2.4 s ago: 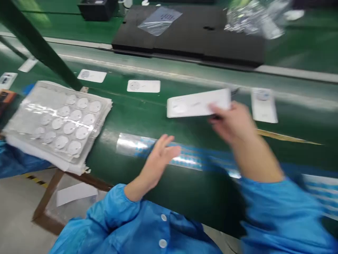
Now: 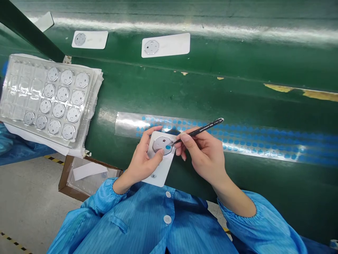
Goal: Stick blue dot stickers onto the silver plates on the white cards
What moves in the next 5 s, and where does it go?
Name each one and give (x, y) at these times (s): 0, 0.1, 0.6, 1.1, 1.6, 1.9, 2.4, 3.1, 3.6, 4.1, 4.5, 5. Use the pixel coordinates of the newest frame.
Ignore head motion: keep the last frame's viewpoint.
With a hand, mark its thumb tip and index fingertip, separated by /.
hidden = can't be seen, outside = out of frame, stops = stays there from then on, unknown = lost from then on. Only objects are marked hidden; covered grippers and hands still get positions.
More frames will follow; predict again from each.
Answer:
black tweezers: (198, 131) (198, 131) (197, 132) (198, 132) (199, 133) (223, 136) (189, 137) (179, 141) (247, 98) (303, 89) outside (177, 111)
white card with silver plate: (158, 159) (158, 159) (157, 160) (158, 160) (158, 161) (161, 157) (174, 159) (166, 155) (215, 93) (321, 30) stops
white card with silver plate: (166, 45) (166, 45) (166, 45) (166, 45) (166, 45) (166, 45) (166, 45) (166, 45) (166, 45) (166, 45) outside (143, 176)
blue dot sticker: (168, 147) (168, 147) (167, 149) (167, 149) (168, 148) (164, 142) hidden hidden (228, 65) outside stops
left hand: (166, 149)/(160, 129) (166, 149)/(160, 129) (165, 151)/(160, 129) (166, 151)/(160, 129) (168, 149)/(160, 132) (166, 144)/(153, 131) (173, 149)/(159, 132) (168, 138)/(156, 131) (161, 125)/(153, 111) (194, 65)/(189, 39) (201, 53)/(197, 38) (154, 149)/(156, 152)
right hand: (181, 135)/(178, 139) (180, 135)/(177, 139) (180, 136)/(177, 140) (180, 136)/(177, 140) (179, 139)/(176, 142) (202, 137)/(194, 138) (173, 141)/(174, 147) (170, 143)/(168, 149) (223, 106)/(220, 115) unknown

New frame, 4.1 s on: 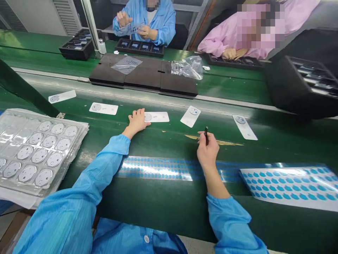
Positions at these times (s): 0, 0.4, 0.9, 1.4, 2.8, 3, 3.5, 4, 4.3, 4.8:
black tweezers: (194, 141) (209, 138) (142, 152) (123, 156) (148, 167) (148, 167) (150, 169) (147, 169) (150, 167) (147, 171)
white card with silver plate: (155, 116) (158, 116) (122, 205) (123, 202) (129, 197) (129, 197) (129, 195) (135, 188) (139, 187) (128, 180)
blue dot sticker: hidden hidden hidden hidden (119, 176) (118, 177) (122, 177) (126, 172) (143, 152) (165, 125)
left hand: (151, 125)/(146, 112) (151, 121)/(148, 114) (128, 182)/(131, 187) (128, 185)/(131, 189) (137, 187)/(134, 174) (137, 188)/(134, 174) (138, 183)/(134, 174) (137, 178)/(131, 167) (140, 178)/(134, 169) (128, 164)/(120, 162)

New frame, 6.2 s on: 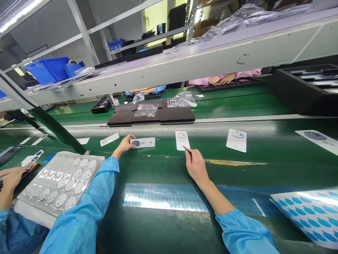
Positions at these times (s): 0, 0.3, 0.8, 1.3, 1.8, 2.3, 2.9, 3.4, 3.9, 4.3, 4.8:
black tweezers: (188, 151) (180, 158) (129, 186) (129, 186) (143, 187) (145, 187) (144, 186) (145, 188) (161, 177) (164, 178) (157, 192)
white card with silver plate: (143, 143) (101, 171) (102, 218) (106, 217) (124, 217) (126, 214) (126, 213) (126, 212) (148, 191) (151, 190) (136, 176)
blue dot sticker: hidden hidden hidden (111, 196) (124, 201) (126, 199) (126, 199) (127, 198) (146, 176) hidden hidden
left hand: (137, 140)/(135, 139) (101, 157)/(105, 161) (105, 202)/(112, 202) (112, 204)/(115, 199) (133, 206)/(133, 199) (135, 205)/(135, 199) (135, 205)/(135, 199) (135, 202)/(135, 199) (151, 179)/(149, 178) (155, 182)/(154, 180) (141, 167)/(137, 170)
right hand: (186, 152)/(183, 151) (171, 161)/(171, 161) (121, 190)/(126, 194) (123, 187)/(127, 194) (136, 190)/(138, 197) (137, 190)/(139, 196) (137, 190)/(139, 196) (139, 190)/(139, 195) (152, 180)/(155, 181) (155, 179)/(159, 185) (150, 192)/(150, 194)

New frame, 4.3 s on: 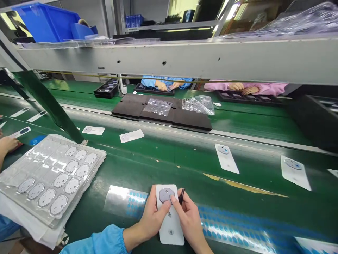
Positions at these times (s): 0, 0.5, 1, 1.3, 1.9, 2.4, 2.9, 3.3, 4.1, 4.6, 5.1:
black tweezers: (181, 197) (170, 211) (169, 211) (167, 210) (218, 169) (207, 173) (211, 171) (213, 170) (143, 184) (148, 186) (193, 200)
white card with silver plate: (170, 214) (153, 193) (156, 192) (162, 192) (268, 155) (268, 155) (237, 149) (224, 156) (216, 165) stops
white card with silver plate: (132, 135) (132, 135) (132, 135) (132, 135) (137, 135) (136, 132) (107, 161) (101, 185) (114, 222) (121, 218) (158, 217)
blue dot sticker: hidden hidden hidden hidden hidden hidden hidden hidden hidden (132, 197) (168, 206)
left hand: (172, 201)/(168, 195) (156, 179)/(147, 178) unknown
right hand: (172, 197)/(173, 202) (162, 209)/(160, 210) (163, 208)/(161, 213) (164, 205)/(164, 215) (217, 168)/(211, 170) (210, 178)/(201, 172) (228, 157)/(229, 157) (213, 170)/(217, 170) (134, 186)/(138, 188) (143, 185)/(144, 189) (184, 196)/(181, 204)

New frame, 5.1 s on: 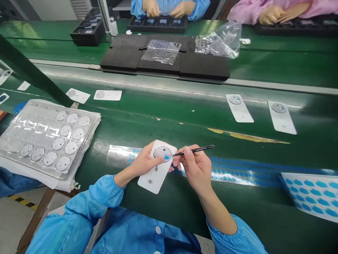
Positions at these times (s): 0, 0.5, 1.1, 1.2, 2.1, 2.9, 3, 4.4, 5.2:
black tweezers: (194, 150) (194, 149) (194, 149) (194, 149) (195, 149) (195, 149) (195, 149) (206, 156) (184, 151)
white card with silver plate: (157, 167) (160, 163) (160, 162) (160, 161) (161, 162) (161, 162) (162, 162) (158, 156) (168, 162)
left hand: (169, 159)/(167, 150) (170, 159)/(170, 150) (170, 159)/(170, 150) (170, 159)/(171, 150) (170, 160)/(170, 150) (170, 160)/(170, 150) (171, 161)/(170, 150) (164, 145)/(159, 139) (169, 154)/(166, 141)
right hand: (185, 147)/(180, 155) (186, 147)/(182, 153) (184, 147)/(181, 152) (184, 147)/(181, 152) (185, 147)/(182, 153) (185, 147)/(182, 152) (185, 147)/(182, 153) (197, 153)/(189, 156) (172, 150)/(172, 152)

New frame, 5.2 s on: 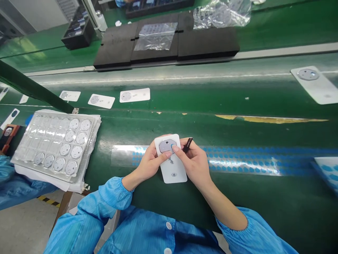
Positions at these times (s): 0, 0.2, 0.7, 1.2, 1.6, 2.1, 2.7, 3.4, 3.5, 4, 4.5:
black tweezers: (187, 145) (182, 150) (242, 94) (189, 123) (138, 142) (148, 134) (168, 132) (166, 131) (166, 132) (169, 132) (164, 133)
white card with silver plate: (171, 159) (159, 139) (204, 98) stops
white card with silver plate: (135, 95) (135, 95) (134, 96) (112, 110) (115, 130) (121, 136) (136, 154) stops
blue dot sticker: hidden (158, 124) (208, 89) stops
blue dot sticker: hidden hidden hidden hidden hidden (137, 150) (149, 146) (148, 145) (148, 146) (150, 145) (147, 141)
left hand: (171, 151)/(167, 137) (159, 128)/(156, 117) (138, 103)/(130, 91) (99, 105)/(99, 106) (111, 121)/(118, 117) (126, 131)/(131, 117) (150, 148)/(154, 142) (151, 148)/(153, 141) (151, 148)/(153, 141) (151, 147)/(154, 142) (147, 145)/(149, 134)
right hand: (174, 146)/(175, 147) (170, 148)/(169, 150) (224, 95)/(228, 103) (176, 129)/(173, 130) (130, 146)/(135, 148) (141, 135)/(145, 140) (158, 134)/(160, 140) (156, 133)/(159, 138) (156, 133)/(159, 138) (158, 135)/(159, 139) (155, 137)/(155, 135)

